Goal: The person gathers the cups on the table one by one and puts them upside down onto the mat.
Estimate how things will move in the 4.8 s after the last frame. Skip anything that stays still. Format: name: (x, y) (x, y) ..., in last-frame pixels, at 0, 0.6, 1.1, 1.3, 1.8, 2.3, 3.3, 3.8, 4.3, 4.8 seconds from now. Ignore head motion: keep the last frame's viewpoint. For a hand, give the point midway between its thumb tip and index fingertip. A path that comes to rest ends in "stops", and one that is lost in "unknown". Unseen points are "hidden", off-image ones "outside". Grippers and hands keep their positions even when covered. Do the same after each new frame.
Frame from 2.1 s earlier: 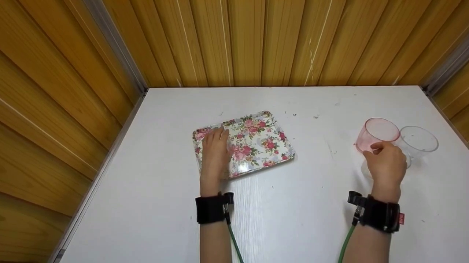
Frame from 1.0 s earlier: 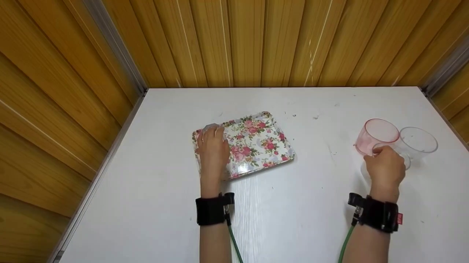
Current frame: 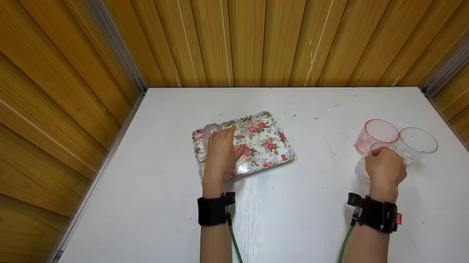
clear round glass: (374, 163) (361, 161) (353, 157) (351, 154) (346, 151) (328, 148) (306, 144) (298, 144) (293, 143) (290, 143)
left hand: (243, 138) (247, 140) (248, 140) (248, 141) (250, 141) (252, 142) (262, 144) (270, 146) (279, 149) (280, 150)
right hand: (375, 159) (374, 153) (368, 149) (366, 147) (360, 144) (343, 140) (320, 139) (312, 139) (309, 138) (306, 139)

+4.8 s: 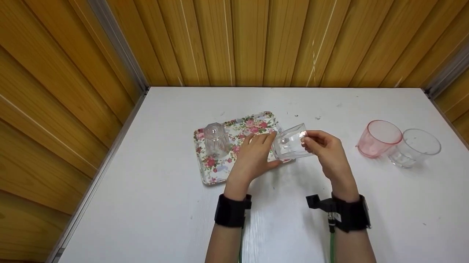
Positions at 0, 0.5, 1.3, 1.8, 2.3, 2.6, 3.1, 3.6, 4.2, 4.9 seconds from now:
clear round glass: (292, 143) (287, 144) (285, 143) (283, 143) (282, 143) (281, 143) (280, 143) (280, 144) stops
right hand: (308, 139) (304, 141) (303, 141) (302, 141) (301, 141) (300, 141) (300, 142) (299, 142) stops

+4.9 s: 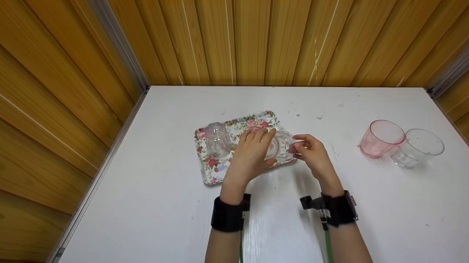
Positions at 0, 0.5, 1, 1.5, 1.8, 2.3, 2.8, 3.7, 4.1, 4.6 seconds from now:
clear round glass: (278, 145) (277, 146) (276, 146) (274, 146) (275, 145) (273, 145) (273, 146) (266, 146) (263, 146) (260, 146)
right hand: (298, 144) (296, 144) (293, 146) (291, 147) (292, 147) (291, 147) (289, 149) (290, 149) (302, 145) (326, 141)

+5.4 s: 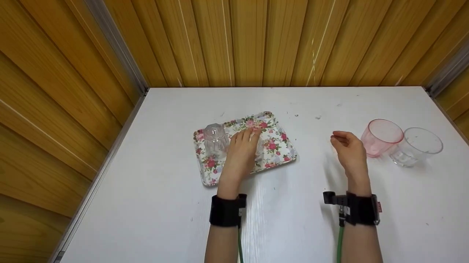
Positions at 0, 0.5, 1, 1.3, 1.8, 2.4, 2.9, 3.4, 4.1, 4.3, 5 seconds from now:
pink translucent cup: (380, 138) (380, 138) (380, 138) (381, 137) (375, 135) (370, 138) stops
right hand: (337, 137) (354, 136) (366, 139) (365, 139) (369, 141) (373, 145) stops

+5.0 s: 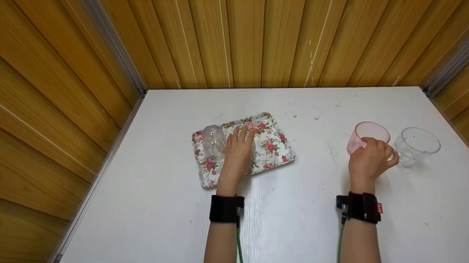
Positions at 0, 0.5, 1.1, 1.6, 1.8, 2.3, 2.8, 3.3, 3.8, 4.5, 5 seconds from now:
clear round glass: (243, 145) (243, 144) (243, 143) (242, 140) (242, 140) (242, 138) (240, 136) stops
pink translucent cup: (368, 140) (368, 140) (368, 140) (368, 139) (368, 140) (368, 139) (369, 140) (367, 142) (364, 142) (353, 142) (342, 144)
left hand: (252, 142) (252, 143) (254, 143) (253, 152) (253, 153) (255, 148) (255, 144) (255, 140) unknown
right hand: (370, 146) (370, 146) (370, 146) (370, 146) (370, 147) (371, 146) (371, 146) (370, 147) (369, 147) (363, 143) (354, 140)

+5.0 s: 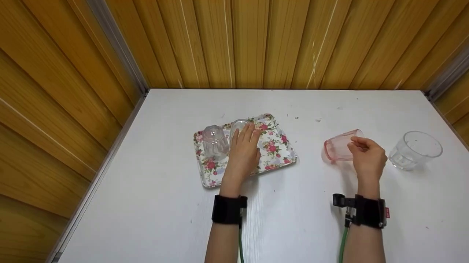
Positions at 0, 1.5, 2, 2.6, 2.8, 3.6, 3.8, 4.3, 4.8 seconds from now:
pink translucent cup: (344, 147) (314, 145) (302, 145) (294, 145) (294, 146) (290, 146) (289, 146) (286, 146) (284, 146)
left hand: (262, 141) (278, 147) (281, 148) (284, 151) (284, 151) (283, 149) stops
right hand: (356, 143) (329, 139) (319, 141) (312, 140) (310, 140) (308, 141) (307, 141) (306, 143) (305, 144)

